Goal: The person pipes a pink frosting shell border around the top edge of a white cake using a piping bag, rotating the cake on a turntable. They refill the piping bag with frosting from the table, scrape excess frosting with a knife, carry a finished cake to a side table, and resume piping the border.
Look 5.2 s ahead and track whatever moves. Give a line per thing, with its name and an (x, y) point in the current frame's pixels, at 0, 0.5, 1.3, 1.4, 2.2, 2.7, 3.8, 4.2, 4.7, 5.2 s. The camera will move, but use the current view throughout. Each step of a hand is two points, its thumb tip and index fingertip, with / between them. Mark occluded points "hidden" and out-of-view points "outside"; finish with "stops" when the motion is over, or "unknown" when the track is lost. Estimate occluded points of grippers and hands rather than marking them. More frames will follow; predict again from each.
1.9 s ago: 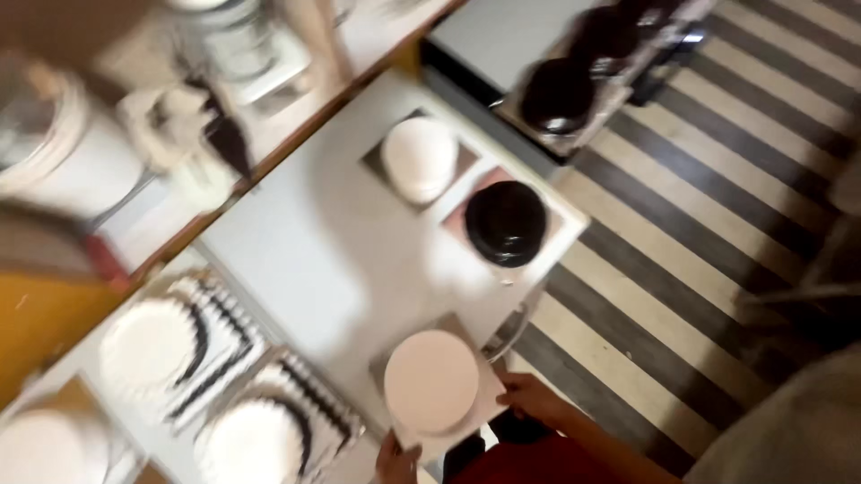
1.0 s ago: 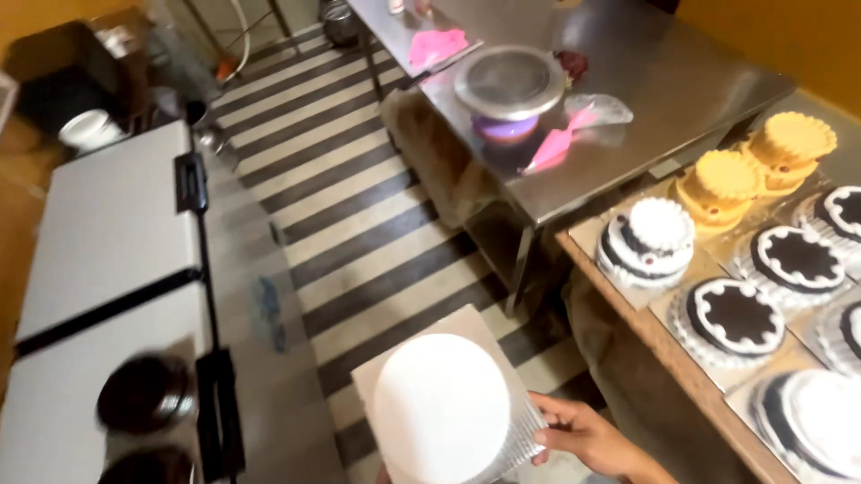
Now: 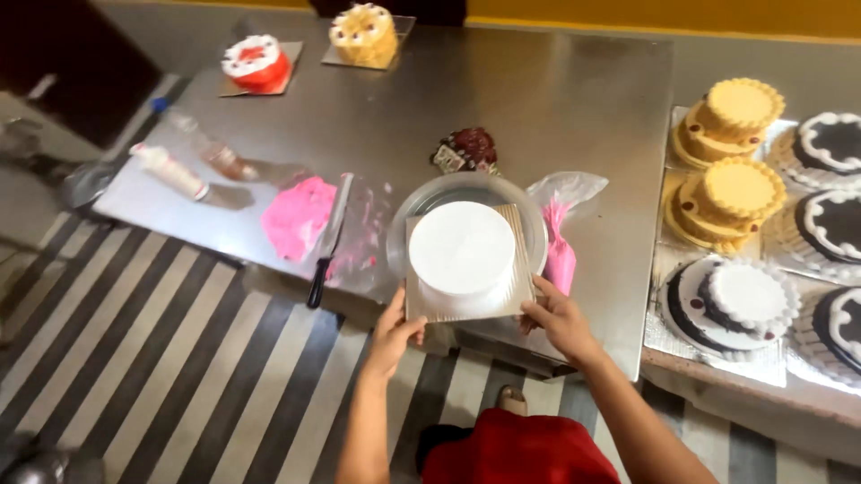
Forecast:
round white cake on square board: (461, 253) (465, 227) (465, 230) (465, 230) (465, 230) (479, 248) (478, 252) stops
piping bag of pink frosting: (558, 242) (558, 242) (641, 316) (621, 371) (579, 346) (567, 339) (562, 333) stops
round metal cake turntable: (467, 237) (467, 237) (467, 237) (467, 237) (467, 237) (491, 262) stops
left hand: (423, 323)/(414, 282) (441, 311)/(423, 261) (448, 335)/(441, 312) (508, 377)/(511, 341) (407, 298)/(400, 272) (430, 329)/(434, 305) (416, 320)/(420, 291) (410, 321)/(415, 288) (403, 319)/(408, 287) (399, 315)/(406, 283)
right hand: (525, 307)/(523, 279) (524, 325)/(553, 292) (670, 293)/(656, 298) (689, 360)/(675, 397) (649, 347)/(613, 368) (625, 335)/(602, 359) (624, 330)/(608, 360) stops

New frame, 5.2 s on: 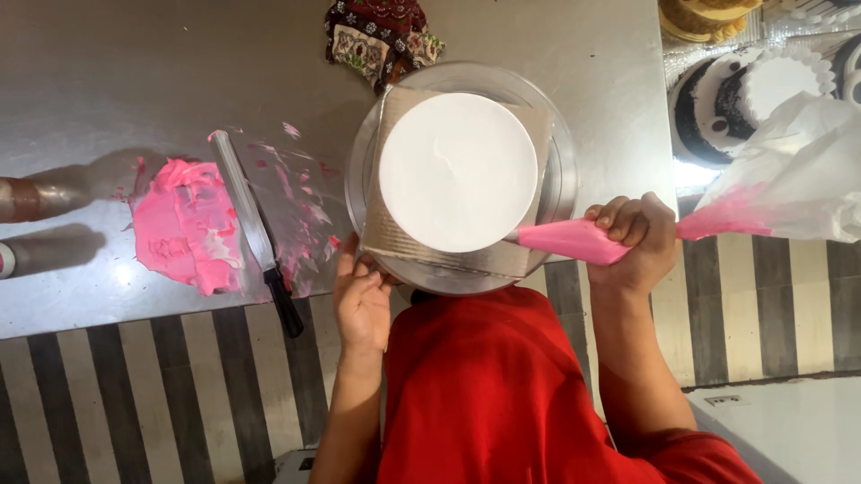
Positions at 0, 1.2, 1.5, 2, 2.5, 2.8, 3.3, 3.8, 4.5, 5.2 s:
piping bag of pink frosting: (609, 239) (611, 238) (611, 239) (615, 240) (619, 241) (619, 240) (664, 263) (629, 339) (670, 209) (627, 201)
round metal cake turntable: (460, 177) (456, 181) (454, 179) (452, 178) (453, 176) (453, 175) (448, 173) (464, 173) (464, 173) (442, 173)
left hand: (368, 277)/(352, 231) (355, 274)/(337, 232) (356, 274)/(338, 232) (353, 271)/(334, 231) (356, 270)/(340, 230) (358, 269)/(342, 228) (369, 265)/(350, 220) (561, 362)/(568, 316) (423, 274)/(407, 239) (420, 283)/(405, 245)
right hand: (652, 201)/(644, 241) (657, 196)/(650, 240) (659, 196)/(652, 240) (663, 199)/(655, 243) (665, 200)/(661, 243) (668, 200)/(663, 245) (728, 230)/(697, 273) (699, 329)/(626, 321) (722, 129)/(702, 196) (659, 130)/(651, 186)

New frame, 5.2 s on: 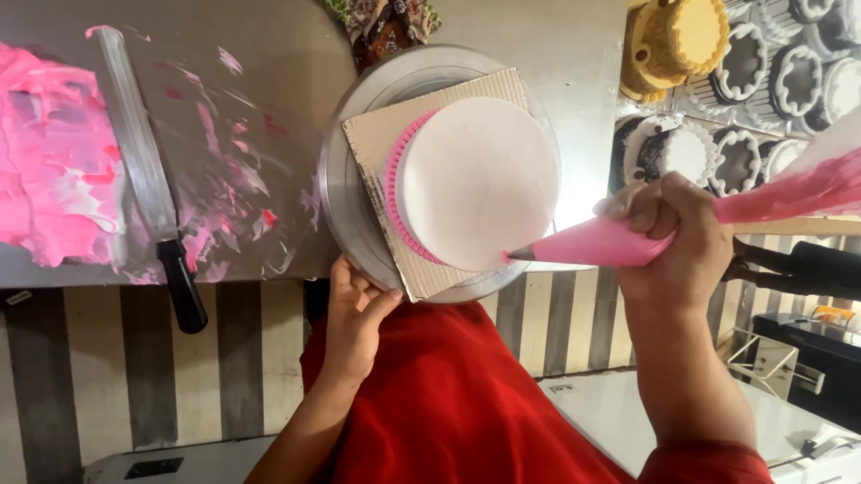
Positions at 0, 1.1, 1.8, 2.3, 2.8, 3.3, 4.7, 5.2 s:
round white cake on square board: (474, 184) (464, 191) (460, 183) (468, 178) (471, 176) (471, 180) (372, 163) (391, 226)
piping bag of pink frosting: (639, 241) (646, 234) (653, 223) (660, 218) (664, 217) (667, 216) (518, 169) (518, 169)
round metal cake turntable: (440, 176) (435, 179) (433, 178) (433, 177) (435, 176) (431, 176) (450, 211) (450, 211)
left hand: (392, 293)/(370, 246) (339, 282)/(314, 225) (346, 287)/(333, 231) (343, 288)/(334, 230) (332, 278)/(311, 225) (334, 279)/(312, 224) (346, 314)/(308, 280) (322, 316)/(301, 294)
right hand: (678, 184)/(667, 232) (694, 187)/(687, 232) (708, 175)/(697, 220) (713, 172)/(706, 217) (726, 161)/(708, 214) (724, 166)/(716, 212) (510, 215)/(526, 179) (484, 297)/(480, 269)

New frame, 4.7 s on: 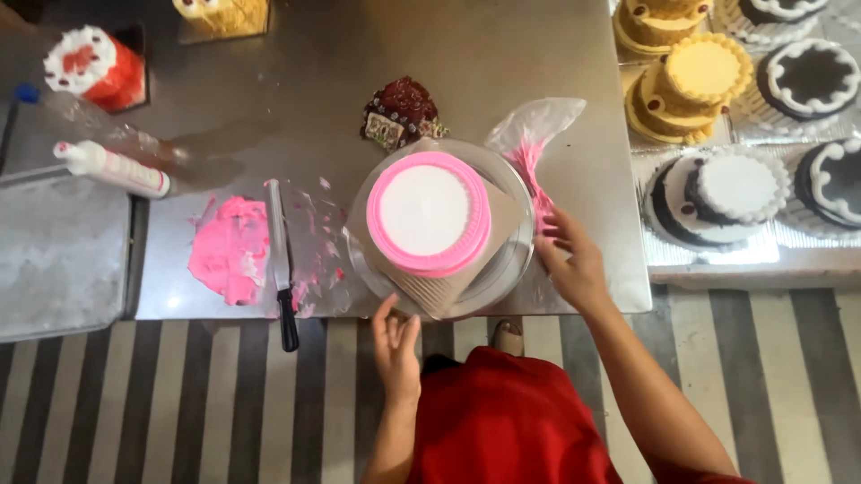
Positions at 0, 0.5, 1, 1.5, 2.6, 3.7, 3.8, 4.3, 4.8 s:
round white cake on square board: (428, 214) (455, 261) (605, 398) outside outside outside hidden hidden hidden
left hand: (413, 320)/(391, 297) (405, 327)/(393, 311) (539, 456)/(539, 392) outside outside outside outside outside outside
right hand: (539, 239)/(552, 208) (539, 317)/(540, 295) outside/(712, 436) outside outside outside outside outside outside

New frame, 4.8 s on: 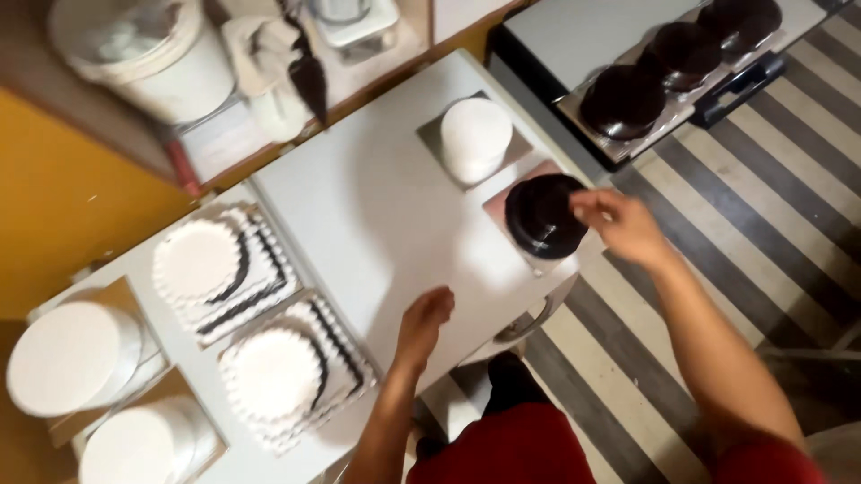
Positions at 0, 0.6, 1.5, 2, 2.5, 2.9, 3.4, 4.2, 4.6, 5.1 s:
round white cake on square board: (475, 137) (457, 202) (711, 119) outside outside outside outside outside hidden hidden
left hand: (445, 307)/(447, 294) (432, 241)/(423, 233) unknown
right hand: (577, 219)/(570, 210) (510, 230)/(514, 213) (753, 225)/(759, 196) outside outside outside outside outside outside outside

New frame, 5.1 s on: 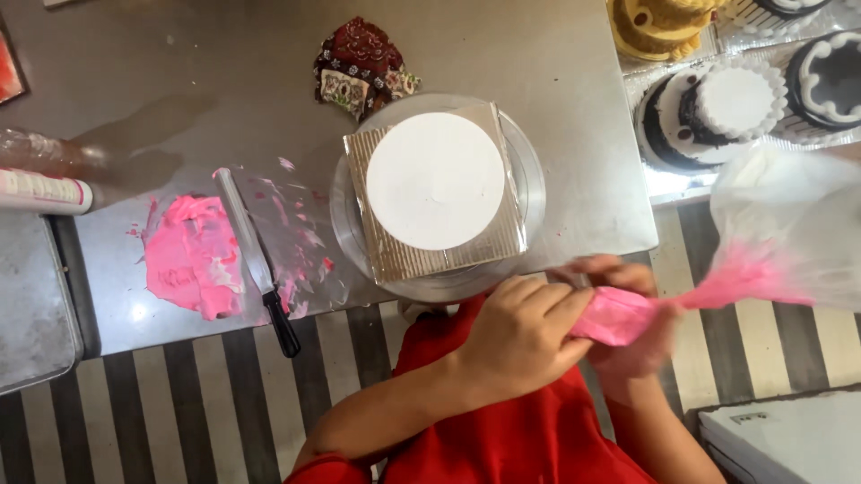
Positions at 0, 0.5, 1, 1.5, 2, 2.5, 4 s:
round white cake on square board: (436, 181) (436, 181) (436, 181) (440, 188) (438, 194) (440, 197) (430, 206)
piping bag of pink frosting: (635, 315) (577, 241) (566, 238) (569, 240) (572, 245) (578, 247) (578, 248)
left hand: (589, 343)/(586, 296) (371, 292)/(353, 264) (399, 300)/(390, 274) (395, 300)/(387, 271) (378, 298)/(366, 264) (372, 295)/(361, 261) (358, 297)/(344, 259)
right hand: (678, 280)/(625, 305) (621, 201)/(593, 247) (589, 200)/(583, 240) (590, 204)/(586, 241) (594, 206)/(592, 244) stops

